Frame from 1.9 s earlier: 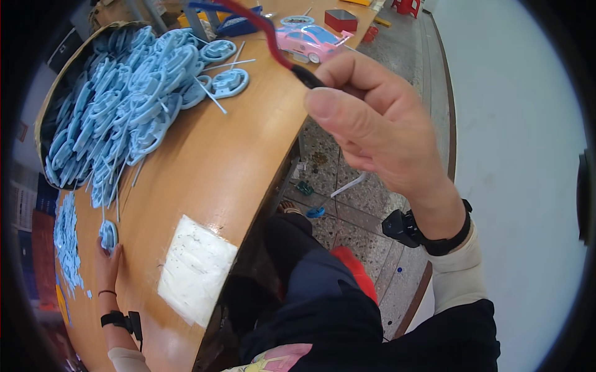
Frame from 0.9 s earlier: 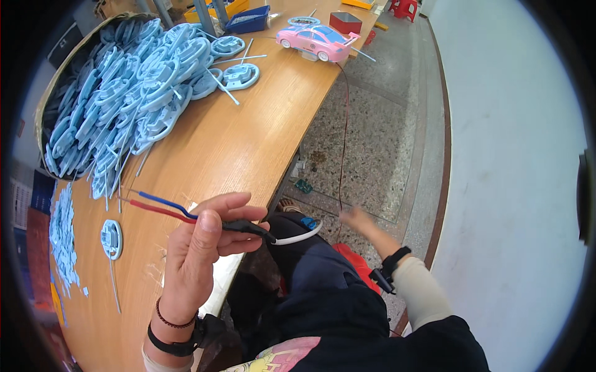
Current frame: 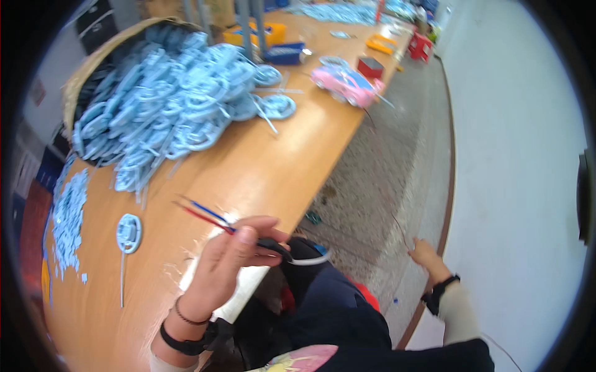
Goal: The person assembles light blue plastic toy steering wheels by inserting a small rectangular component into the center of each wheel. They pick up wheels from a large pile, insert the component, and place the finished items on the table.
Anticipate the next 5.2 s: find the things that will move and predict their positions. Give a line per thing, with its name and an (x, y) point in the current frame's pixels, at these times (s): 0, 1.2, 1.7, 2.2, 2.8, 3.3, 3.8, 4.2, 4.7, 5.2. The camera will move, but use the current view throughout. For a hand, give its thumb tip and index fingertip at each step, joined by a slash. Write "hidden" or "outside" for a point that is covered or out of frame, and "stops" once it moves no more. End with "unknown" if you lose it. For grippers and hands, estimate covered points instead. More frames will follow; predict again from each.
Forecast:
test cable with red and blue leads: (256, 241) (272, 203) (265, 187) (259, 221) (256, 226) (263, 232) (270, 246) (266, 249) (262, 240) (252, 234)
light blue toy steering wheel: (128, 232) (160, 231) (238, 225) (219, 227) (222, 229) (226, 230) (242, 238) (240, 240) (231, 240) (221, 243)
thin dark red wire: (391, 205) hidden hidden (372, 147) (372, 147) (372, 147) (372, 147) (372, 147) (372, 147) hidden
left hand: (247, 227)/(275, 222) (175, 249)/(162, 230) (227, 257)/(217, 226) (201, 230)/(213, 219) (206, 235)/(219, 226) (212, 238)/(225, 227) (227, 243)/(238, 232) (221, 242)/(237, 236) (214, 241)/(230, 230) (204, 240)/(229, 227)
right hand: (410, 250)/(414, 245) (271, 214)/(267, 213) (254, 196)/(248, 203) (269, 224)/(260, 215) (262, 228)/(256, 220) (264, 234)/(259, 205) (268, 254)/(255, 232) (265, 257)/(253, 235) (262, 245)/(263, 227) (254, 241)/(258, 226)

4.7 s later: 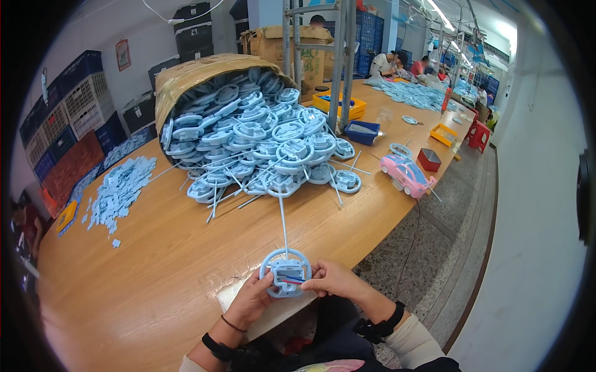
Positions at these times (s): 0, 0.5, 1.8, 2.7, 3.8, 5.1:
test cable with red and blue leads: (305, 283) (302, 274) (300, 278) (294, 281) (325, 257) (320, 262)
light blue toy steering wheel: (286, 273) (271, 276) (275, 270) (279, 252) (133, 216) (133, 216)
left hand: (268, 270)/(282, 266) (261, 265)/(283, 264) (262, 268)/(280, 265) (260, 271)/(280, 269) (290, 168)/(284, 143) (274, 261)/(281, 257)
right hand: (304, 286)/(309, 273) (302, 280)/(310, 270) (299, 280)/(304, 274) (296, 283)/(305, 278) (323, 259)/(327, 260) (318, 263)/(323, 260)

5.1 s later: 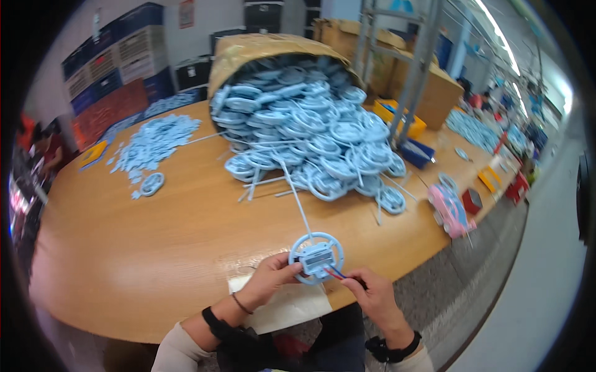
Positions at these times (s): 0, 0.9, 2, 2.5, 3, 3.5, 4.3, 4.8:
test cable with red and blue leads: (347, 279) (335, 292) (343, 286) (348, 280) (353, 256) (356, 275) (352, 290) (339, 289)
light blue toy steering wheel: (316, 258) (321, 278) (222, 249) (179, 159) stops
light blue toy steering wheel: hidden hidden hidden (335, 181) (341, 240) (313, 272) (347, 272) (331, 274)
left hand: (300, 264)/(308, 261) (302, 271)/(312, 268) (214, 234)/(225, 238) (327, 179)/(334, 164) (325, 264)/(308, 228) (292, 259)/(306, 261) (310, 266)/(323, 260) (298, 260)/(318, 258)
right hand: (346, 280)/(351, 278) (335, 296)/(343, 292) (340, 290)/(345, 288) (347, 280)/(346, 279) (345, 259)/(335, 259) (349, 278)/(351, 272) (354, 294)/(366, 284) (340, 292)/(348, 283)

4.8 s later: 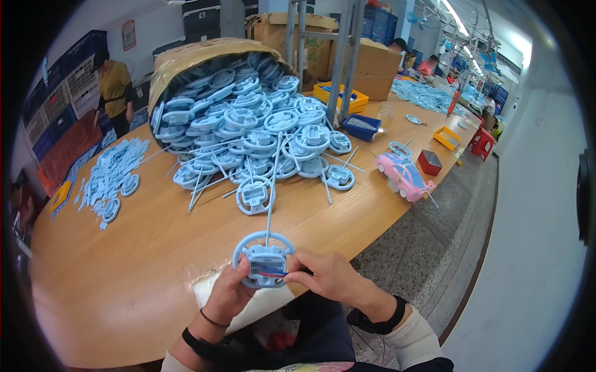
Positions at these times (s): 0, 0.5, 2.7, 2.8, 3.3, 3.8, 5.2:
test cable with red and blue leads: (288, 274) (283, 271) (294, 246) (292, 247) (292, 255) (288, 254) (340, 248)
light blue toy steering wheel: (264, 260) (252, 259) (119, 215) stops
light blue toy steering wheel: (254, 195) (254, 195) (271, 235) (270, 234) (274, 242) (249, 242) (147, 178)
light blue toy steering wheel: (339, 177) (339, 177) (339, 177) (339, 177) (339, 177) (339, 177) (325, 238)
left hand: (240, 253)/(264, 248) (235, 252)/(259, 249) (246, 233)/(255, 227) (246, 233)/(256, 227) (250, 240)/(265, 235) (228, 231)/(246, 230) (302, 224)/(317, 236)
right hand: (290, 277)/(297, 267) (284, 274)/(292, 267) (293, 250)/(304, 243) (293, 251)/(303, 245) (291, 259)/(303, 253) (290, 254)/(300, 250) (336, 255)/(338, 246)

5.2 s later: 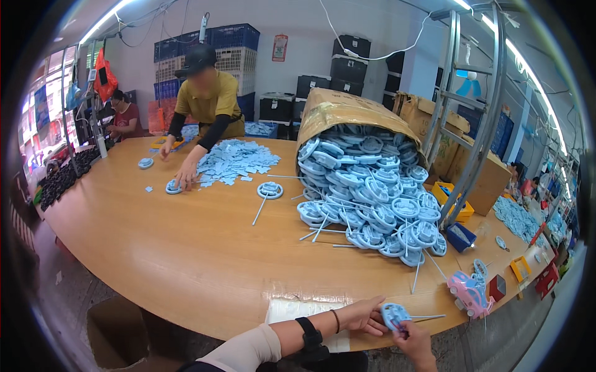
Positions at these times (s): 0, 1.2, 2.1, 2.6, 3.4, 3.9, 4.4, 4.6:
test cable with red and blue leads: (401, 330) (381, 330) (365, 338) (407, 340) (458, 316) (456, 317) (448, 341) (447, 343)
light blue toy steering wheel: (395, 317) (377, 313) (367, 325) (211, 207) (231, 163) (231, 163) hidden hidden
black smartphone: hidden hidden hidden hidden hidden hidden (400, 167) (446, 167)
left hand: (384, 298)/(387, 313) (349, 305)/(356, 307) (341, 310)/(350, 313) (197, 207)/(195, 204) (258, 319)/(251, 321) (249, 315)/(240, 315) (366, 145)/(357, 160) (422, 155)/(421, 164)
right hand: (395, 334)/(401, 328) (377, 334)/(387, 332) (363, 340)/(374, 339) (402, 343)/(409, 343) (455, 318)/(460, 318) (454, 316)/(457, 320) (447, 341)/(450, 344) (444, 354)/(446, 356)

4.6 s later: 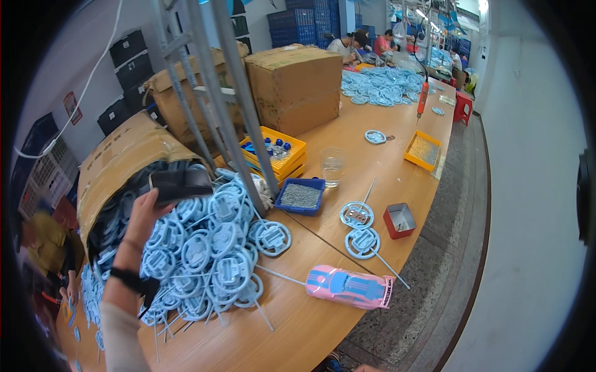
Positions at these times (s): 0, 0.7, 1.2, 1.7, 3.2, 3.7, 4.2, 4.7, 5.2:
test cable with red and blue leads: outside (353, 367) (362, 360) outside outside outside outside outside outside
light blue toy steering wheel: hidden hidden hidden (228, 272) outside outside outside outside outside
black smartphone: (181, 184) (270, 144) (278, 149) (278, 149) hidden hidden hidden hidden hidden
left hand: (156, 188)/(168, 192) (245, 143)/(252, 148) (238, 159)/(239, 159) (247, 295)/(242, 262) outside outside outside outside (195, 361)/(190, 347)
right hand: outside (359, 362)/(365, 360) (358, 365)/(366, 361) outside outside outside outside outside outside

